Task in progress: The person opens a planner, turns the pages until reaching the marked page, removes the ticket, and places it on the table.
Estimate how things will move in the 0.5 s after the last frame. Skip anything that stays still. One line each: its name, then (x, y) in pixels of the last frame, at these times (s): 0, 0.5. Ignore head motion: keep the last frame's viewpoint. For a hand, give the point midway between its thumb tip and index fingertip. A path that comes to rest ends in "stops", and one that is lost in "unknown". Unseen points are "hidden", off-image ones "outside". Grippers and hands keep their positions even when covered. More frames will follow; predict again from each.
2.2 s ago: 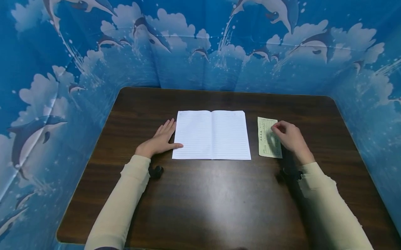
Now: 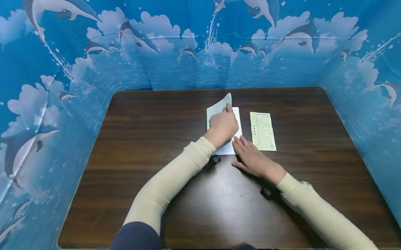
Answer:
left hand: (226, 110) (238, 121)
right hand: (229, 153) (255, 160)

